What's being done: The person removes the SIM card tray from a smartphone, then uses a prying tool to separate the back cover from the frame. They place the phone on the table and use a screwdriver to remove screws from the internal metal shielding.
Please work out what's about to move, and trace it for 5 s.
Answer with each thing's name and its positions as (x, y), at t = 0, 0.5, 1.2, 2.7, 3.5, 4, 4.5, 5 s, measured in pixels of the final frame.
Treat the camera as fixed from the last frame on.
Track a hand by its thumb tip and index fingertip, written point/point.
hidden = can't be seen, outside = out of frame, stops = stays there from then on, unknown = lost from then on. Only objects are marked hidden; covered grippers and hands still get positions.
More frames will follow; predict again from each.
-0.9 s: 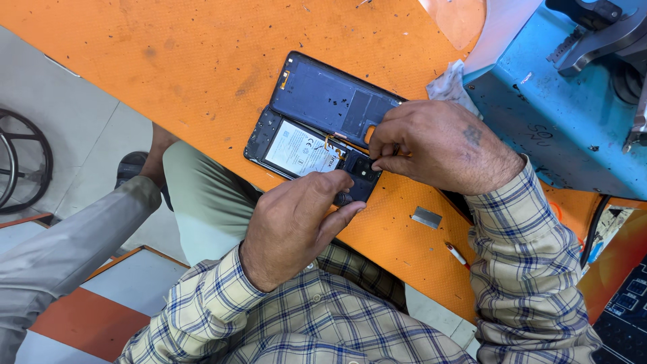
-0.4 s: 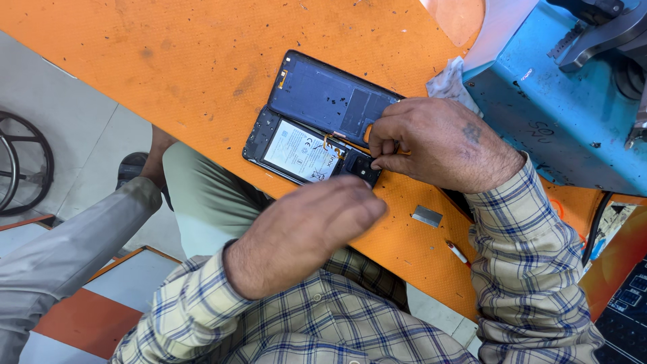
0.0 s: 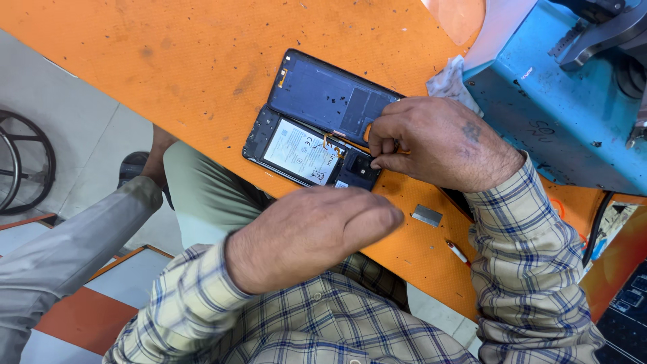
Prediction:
left hand: (367, 241)/(394, 220) (374, 229)/(390, 207) (370, 227)/(393, 203) (357, 188)/(332, 158) (386, 189)/(393, 168) (386, 187)/(395, 162) (401, 185)/(396, 155) (404, 204)/(423, 176)
right hand: (380, 168)/(385, 151) (384, 167)/(386, 150) (380, 169)/(384, 150) (377, 153)/(376, 138) (401, 158)/(398, 140) (402, 162)/(401, 139) (402, 164)/(403, 143) (403, 162)/(400, 145)

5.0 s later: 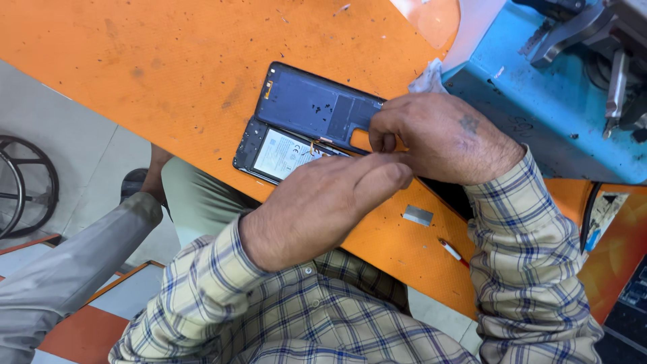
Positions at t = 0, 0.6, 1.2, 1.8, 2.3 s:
black precision screwdriver: hidden hidden (338, 163) (260, 150) (339, 167)
left hand: (385, 202)/(401, 174) (376, 180)/(394, 157) (364, 179)/(346, 146) (292, 145)/(252, 128) (364, 174)/(346, 137)
right hand: (389, 163)/(386, 146) (392, 158)/(387, 144) (384, 161)/(379, 145) (332, 123)/(331, 111) (384, 168)/(391, 149)

